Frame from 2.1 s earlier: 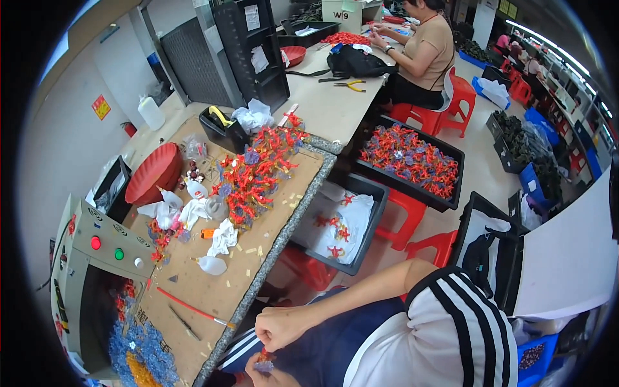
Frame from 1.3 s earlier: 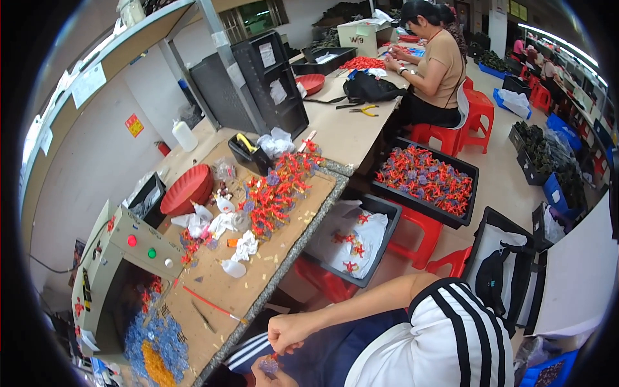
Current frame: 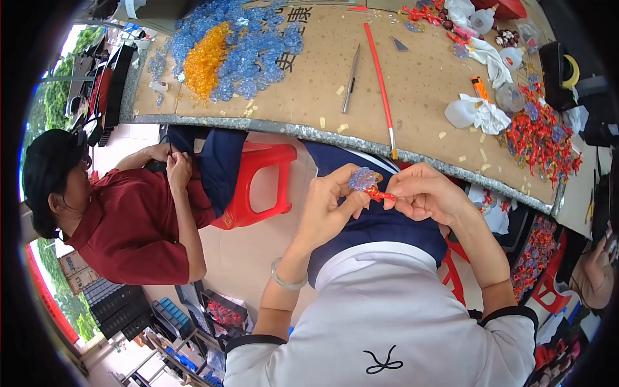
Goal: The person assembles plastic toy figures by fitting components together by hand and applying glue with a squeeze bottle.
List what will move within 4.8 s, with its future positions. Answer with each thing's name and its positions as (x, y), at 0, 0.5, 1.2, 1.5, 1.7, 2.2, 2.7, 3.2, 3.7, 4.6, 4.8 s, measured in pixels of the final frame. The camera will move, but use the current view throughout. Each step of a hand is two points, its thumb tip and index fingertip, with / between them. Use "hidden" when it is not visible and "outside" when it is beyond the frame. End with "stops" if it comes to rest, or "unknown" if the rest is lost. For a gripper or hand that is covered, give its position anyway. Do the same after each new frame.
red toy figure with amber and blue base: (370, 186) (361, 180) (364, 187) (355, 176) (357, 175) (366, 185) (364, 180) (358, 163) (348, 166) (355, 174) (356, 174)
left hand: (367, 194)/(371, 186) (360, 187)/(361, 183) (359, 188)/(367, 177) (340, 173)/(348, 157) (340, 167)/(347, 149) (352, 181)/(371, 176) (363, 183)/(367, 170) (362, 169)/(348, 140) (340, 163)/(331, 147) (366, 177)/(357, 169) (368, 177)/(360, 170)
right hand: (395, 193)/(396, 204) (378, 186)/(386, 195) (388, 188)/(393, 194) (380, 175)/(387, 175) (384, 173)/(385, 166) (376, 171)/(379, 168) (376, 165)/(378, 163) (377, 165)/(374, 152) (367, 165)/(366, 152) (382, 159)/(373, 155) (390, 159)/(373, 156)

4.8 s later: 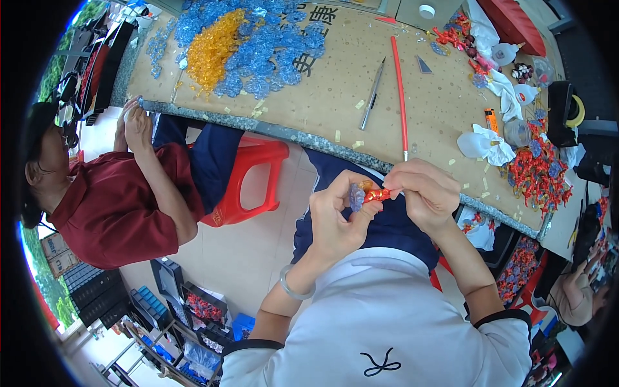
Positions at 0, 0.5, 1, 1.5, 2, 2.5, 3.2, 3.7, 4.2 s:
red toy figure with amber and blue base: (369, 195) (368, 189) (366, 167) (371, 161) (376, 175) (372, 173) (368, 182) stops
left hand: (381, 199)/(373, 190) (381, 192)/(371, 184) (382, 179)/(365, 166) (373, 184)/(347, 143) (357, 169)/(357, 158) (353, 172)/(350, 166) (348, 171)/(349, 169) stops
right hand: (404, 183)/(391, 180) (402, 178)/(389, 173) (386, 165)/(378, 146) (389, 150)/(375, 156) (381, 159)/(374, 150) (374, 168)/(374, 145) (371, 176)/(376, 156) stops

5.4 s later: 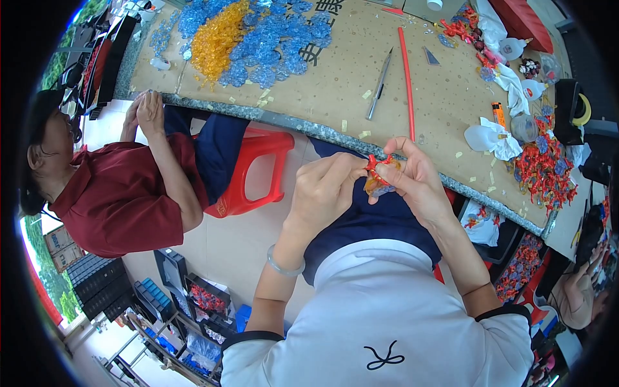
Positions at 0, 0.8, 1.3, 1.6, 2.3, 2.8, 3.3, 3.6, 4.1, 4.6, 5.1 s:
red toy figure with amber and blue base: (378, 175) (378, 174) (378, 174) (379, 175) (381, 175) (380, 175) (381, 175) (381, 174) (384, 181) (388, 185) (388, 186)
left hand: (361, 165)/(360, 165) (361, 165)/(361, 163) (358, 165)/(359, 165) (358, 166)/(359, 165) (358, 165)/(360, 165) (359, 164)/(362, 163) (355, 164)/(361, 160) (360, 171)/(359, 155) (363, 177)/(360, 168) (366, 181)/(365, 173) (371, 186)/(367, 177)
right hand: (380, 165)/(384, 153) (381, 164)/(384, 151) (381, 165)/(385, 152) (381, 166)/(385, 154) (381, 168)/(384, 153) (381, 171)/(387, 151) (381, 176)/(393, 152) (383, 178)/(400, 151) (388, 174)/(398, 158) (395, 176)/(407, 176) (396, 176)/(405, 174)

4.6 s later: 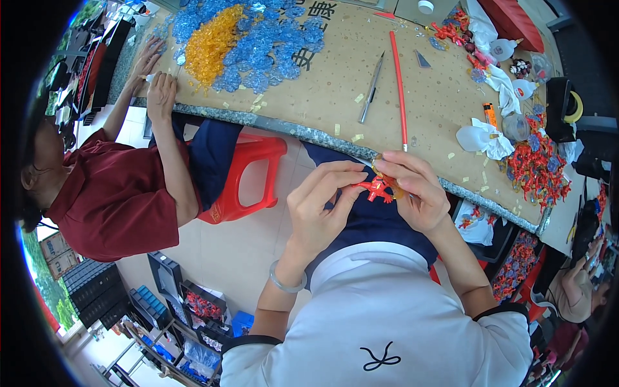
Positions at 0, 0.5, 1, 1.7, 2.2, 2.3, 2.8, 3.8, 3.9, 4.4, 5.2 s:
red toy figure with amber and blue base: (381, 187) (382, 188) (369, 178) (369, 185) (357, 180) (362, 180) (374, 167) (358, 174) (359, 174) (363, 172) (342, 179)
left hand: (359, 184)/(359, 176) (365, 188)/(361, 180) (358, 180)/(350, 179) (344, 168)/(345, 184) (334, 163)/(345, 181) (341, 165)/(351, 181) (342, 153)/(355, 170) (332, 158)/(348, 176) (331, 158)/(348, 176) (338, 154)/(351, 174) (316, 160)/(330, 178)
right hand: (388, 178)/(400, 177) (389, 178)/(398, 175) (374, 183)/(382, 161) (397, 161)/(365, 166) (389, 166)/(365, 164) (393, 166)/(371, 161) (400, 140)/(376, 142) (359, 172)/(351, 160) (358, 171)/(350, 159) (363, 166)/(354, 157) (357, 169)/(347, 160)

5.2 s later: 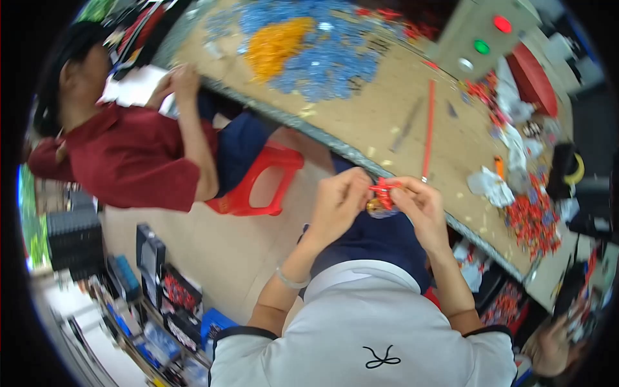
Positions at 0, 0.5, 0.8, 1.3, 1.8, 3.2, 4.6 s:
red toy figure with amber and blue base: (381, 197) (399, 204) (398, 204) (394, 205) (399, 208) hidden hidden
left hand: (366, 175)/(370, 195) (386, 200)/(381, 192) (381, 198)/(382, 191) (372, 200)/(377, 196) (380, 202)/(383, 198) (390, 28)/(398, 19) (378, 191)/(379, 175)
right hand: (396, 191)/(387, 183) (410, 197)/(399, 192) (404, 200)/(395, 195) (399, 204)/(392, 200) (402, 210)/(400, 206) (435, 267)/(441, 254) (389, 201)/(398, 178)

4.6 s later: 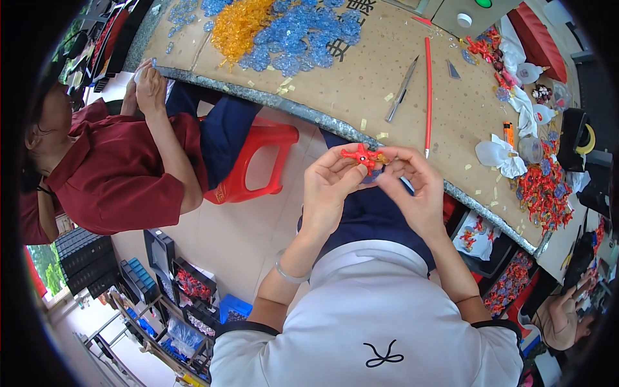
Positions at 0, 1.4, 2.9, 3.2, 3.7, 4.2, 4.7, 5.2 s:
red toy figure with amber and blue base: (366, 161) (369, 166) outside hidden hidden hidden hidden hidden
red toy figure with amber and blue base: hidden hidden hidden hidden hidden hidden (403, 179) (343, 155)
left hand: (364, 166)/(364, 146) (372, 166)/(373, 151) outside outside outside outside (392, 188)/(397, 155) (340, 163)/(346, 152)
right hand: (379, 177)/(387, 148) (391, 171)/(383, 181) (511, 200)/(521, 199) (511, 207)/(520, 204) (504, 206)/(515, 202) (506, 202)/(516, 199) (415, 193)/(426, 167) (352, 172)/(357, 155)

